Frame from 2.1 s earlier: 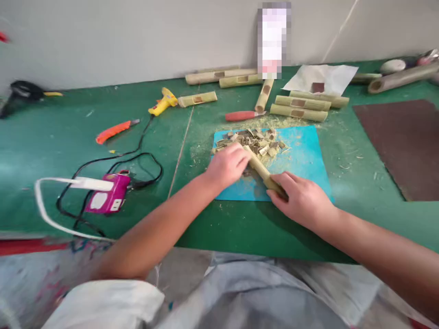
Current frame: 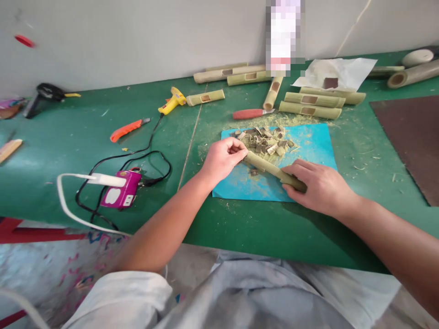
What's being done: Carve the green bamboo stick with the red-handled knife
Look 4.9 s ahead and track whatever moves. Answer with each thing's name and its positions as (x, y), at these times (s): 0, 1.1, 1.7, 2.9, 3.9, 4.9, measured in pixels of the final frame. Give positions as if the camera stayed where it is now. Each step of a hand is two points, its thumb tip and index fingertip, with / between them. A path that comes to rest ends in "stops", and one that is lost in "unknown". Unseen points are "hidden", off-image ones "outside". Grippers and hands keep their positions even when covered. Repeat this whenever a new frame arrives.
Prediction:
small dark sandpaper piece: (235, 149) (238, 147) (238, 147) (237, 157) stops
left hand: (246, 152)/(245, 153) (247, 151)/(247, 152) (246, 151)/(247, 152) (247, 157)/(248, 154) (248, 157)/(249, 161) (250, 160)/(255, 161)
right hand: (288, 183)/(281, 174) (278, 177)/(282, 178) (277, 178)/(282, 178) (280, 179)/(285, 175) (279, 181)/(283, 178) (277, 182)/(283, 181)

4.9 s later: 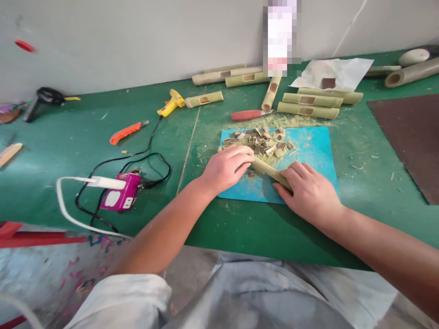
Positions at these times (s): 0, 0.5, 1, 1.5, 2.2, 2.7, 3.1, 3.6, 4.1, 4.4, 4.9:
left hand: (249, 161)/(254, 161) (243, 155)/(247, 156) (240, 155)/(242, 153) (245, 159)/(250, 158) (249, 158)/(246, 160) (249, 160)/(248, 166) (249, 160)/(247, 168) (248, 161)/(246, 170) (247, 161)/(245, 170) (249, 162)/(247, 169) (253, 164)/(249, 171)

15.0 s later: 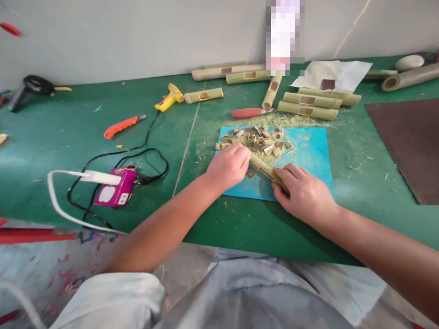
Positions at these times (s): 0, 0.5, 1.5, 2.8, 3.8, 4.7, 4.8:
left hand: (253, 160)/(250, 168) (252, 158)/(250, 166) (250, 156)/(249, 163) (262, 167)/(257, 173) (241, 147)/(243, 148) (249, 156)/(247, 156) (248, 155)/(247, 154)
right hand: (276, 182)/(273, 176) (277, 181)/(275, 175) (277, 180)/(276, 176) (276, 180)/(275, 173) (282, 178)/(281, 173) (283, 175)/(285, 171) (281, 176)/(284, 171)

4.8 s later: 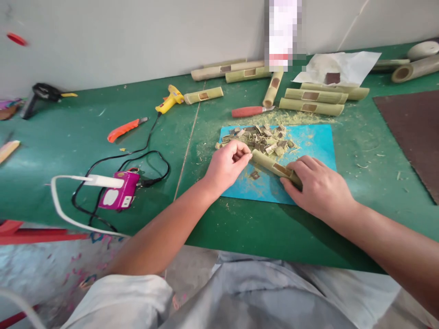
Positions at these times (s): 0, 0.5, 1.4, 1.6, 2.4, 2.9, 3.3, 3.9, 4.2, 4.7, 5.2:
left hand: (249, 155)/(248, 155) (251, 155)/(250, 157) (254, 154)/(251, 161) (251, 152)/(249, 161) (255, 155)/(252, 162) (256, 156)/(253, 163) (255, 155)/(252, 163) (254, 155)/(251, 163) (259, 160)/(253, 167) (255, 158)/(252, 166) (254, 154)/(251, 162)
right hand: (283, 176)/(287, 171) (285, 181)/(282, 177) (280, 181)/(278, 175) (281, 181)/(278, 174) (279, 182)/(277, 175) (280, 182)/(278, 177) (279, 183)/(278, 177) (280, 182)/(277, 175) stops

